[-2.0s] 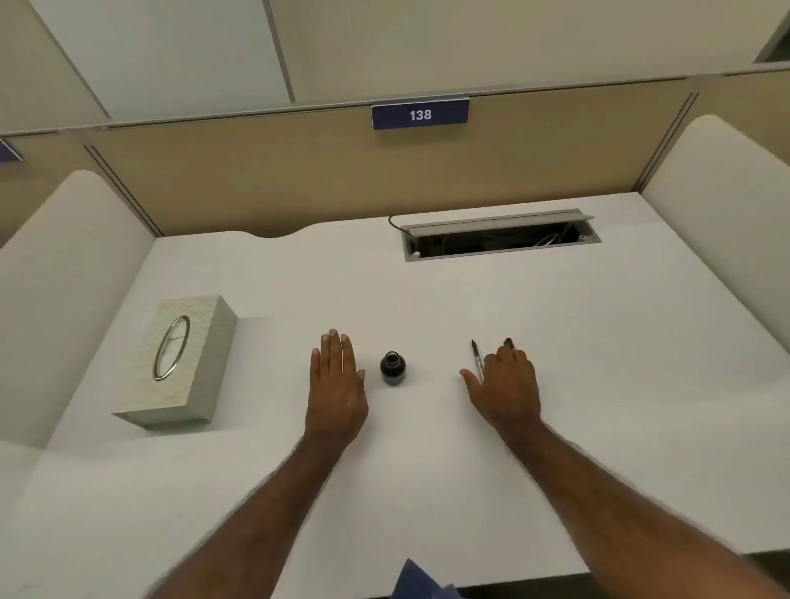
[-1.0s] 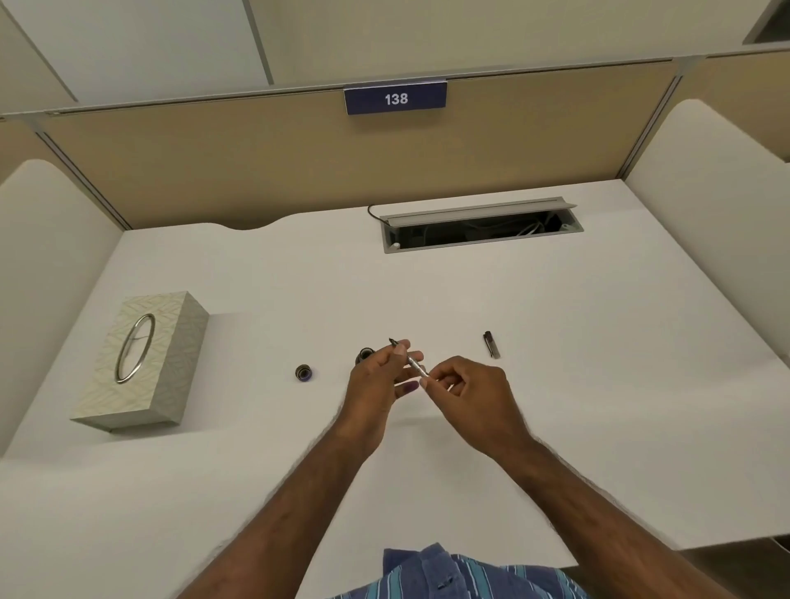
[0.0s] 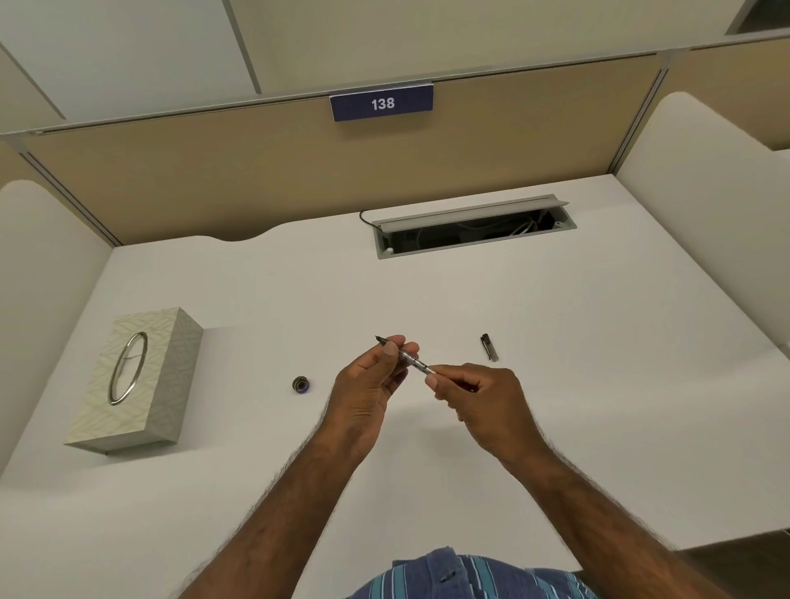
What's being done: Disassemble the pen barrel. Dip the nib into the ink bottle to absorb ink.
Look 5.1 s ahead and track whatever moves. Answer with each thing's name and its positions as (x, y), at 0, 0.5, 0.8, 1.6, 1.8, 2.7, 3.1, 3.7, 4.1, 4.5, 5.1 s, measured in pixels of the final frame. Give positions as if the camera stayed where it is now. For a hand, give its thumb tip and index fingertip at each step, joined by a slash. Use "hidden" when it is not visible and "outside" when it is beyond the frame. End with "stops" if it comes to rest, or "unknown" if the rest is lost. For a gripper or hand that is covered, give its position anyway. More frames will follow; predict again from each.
fountain pen nib section with red ink converter: (402, 353) (398, 348) (398, 349) (399, 355) (399, 356) (402, 358) (406, 358) (398, 358) (380, 351) (378, 357) (384, 351)
silver patterned pen barrel: (426, 369) (424, 367) (426, 367) (430, 376) (428, 376) (430, 380) (436, 380) (443, 393) (462, 361) (461, 356) (458, 352)
left hand: (393, 349)/(403, 344) (390, 342)/(400, 339) (388, 343)/(400, 339) (389, 347)/(401, 343) (389, 349)/(401, 345) (394, 351)/(405, 348) (399, 350)/(408, 347) (384, 346)/(394, 342) (363, 340)/(374, 335) stops
right hand: (434, 377)/(430, 375) (435, 369)/(424, 385) (440, 369)/(430, 376) (440, 374)/(429, 382) (436, 389)/(430, 379) (444, 390)/(431, 383) (451, 396)/(445, 383) (461, 408)/(456, 401) (468, 376)/(469, 373) (466, 374)/(465, 376) (454, 363)/(458, 362)

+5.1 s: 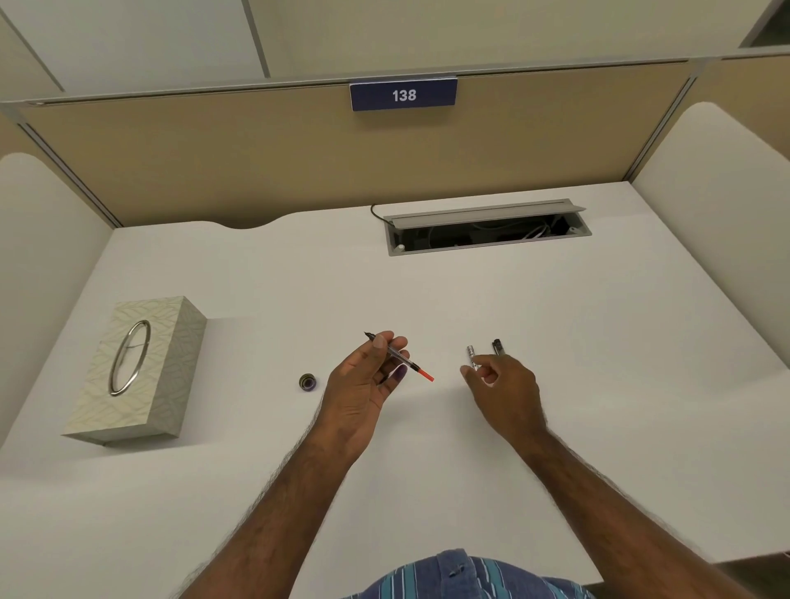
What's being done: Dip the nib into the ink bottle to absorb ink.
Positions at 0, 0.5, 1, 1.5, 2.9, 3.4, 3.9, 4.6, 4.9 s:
fountain pen nib section with red ink converter: (400, 356) (407, 357) (411, 360) (421, 357) (378, 355) stops
silver patterned pen barrel: (473, 358) (471, 375) stops
left hand: (382, 343)/(394, 339) (390, 345)/(402, 338) (393, 350)/(405, 343) (372, 361)/(384, 355) (363, 350)/(373, 348) (371, 360)/(375, 357) stops
right hand: (468, 370)/(471, 368) (449, 376)/(432, 397) (449, 383)/(441, 393) (461, 374)/(456, 384) (387, 338)/(397, 345) (372, 334)/(380, 342) (369, 331)/(374, 338) (372, 335)/(372, 338) (376, 334)/(375, 338)

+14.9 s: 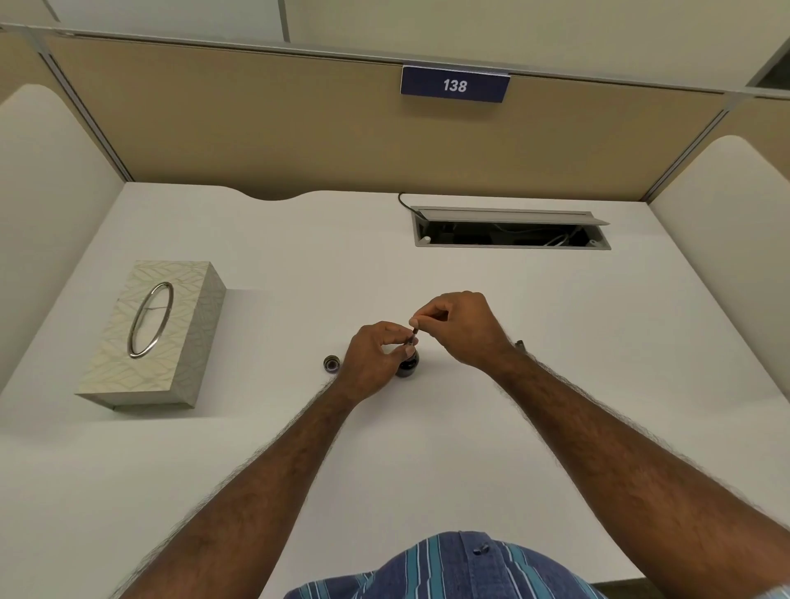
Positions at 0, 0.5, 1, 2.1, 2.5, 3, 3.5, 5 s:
fountain pen nib section with red ink converter: (412, 336) (410, 338) (411, 339) (411, 339) (412, 338) (412, 338) (411, 338) (438, 339)
left hand: (408, 349)/(414, 342) (407, 349)/(414, 342) (408, 349)/(415, 342) (409, 350)/(415, 343) (409, 350)/(416, 342) (409, 348)/(415, 341) (409, 349)/(413, 341) (387, 349)/(385, 334)
right hand: (418, 321)/(418, 325) (417, 327)/(414, 323) (417, 327)/(413, 321) (418, 326)/(417, 321) (415, 323)/(425, 327) (417, 323)/(418, 325) (411, 322)/(423, 327) (454, 325)/(460, 330)

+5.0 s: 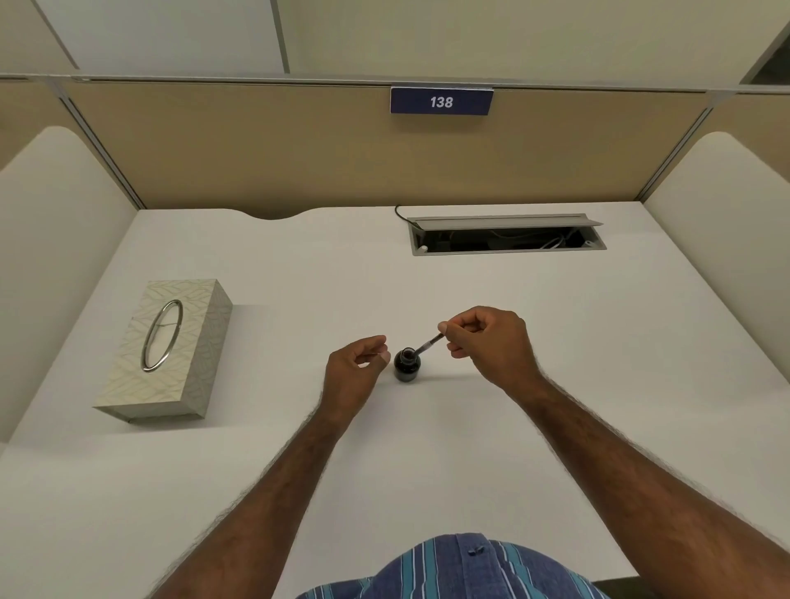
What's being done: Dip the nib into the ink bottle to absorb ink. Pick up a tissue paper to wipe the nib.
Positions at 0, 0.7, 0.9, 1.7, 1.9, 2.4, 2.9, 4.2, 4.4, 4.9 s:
fountain pen nib section with red ink converter: (432, 341) (447, 353) (450, 357) (414, 374) (396, 381) (317, 357) (289, 342) (292, 346) (292, 347) (299, 345)
left hand: (385, 354)/(383, 340) (436, 369)/(442, 373) (436, 359)/(445, 363) (402, 365)/(419, 367) (379, 367)/(397, 368) (264, 332)/(283, 339) (144, 333)/(146, 331) (163, 337)/(157, 335) (163, 344)/(161, 338) (157, 336)/(156, 333)
right hand: (447, 327)/(453, 332) (474, 358)/(474, 357) (478, 367)/(476, 365) (422, 383)/(415, 391) (396, 383)/(389, 391) (318, 360)/(313, 366) (287, 343)/(285, 350) (292, 348)/(288, 352) (292, 348)/(288, 354) (298, 345)/(294, 351)

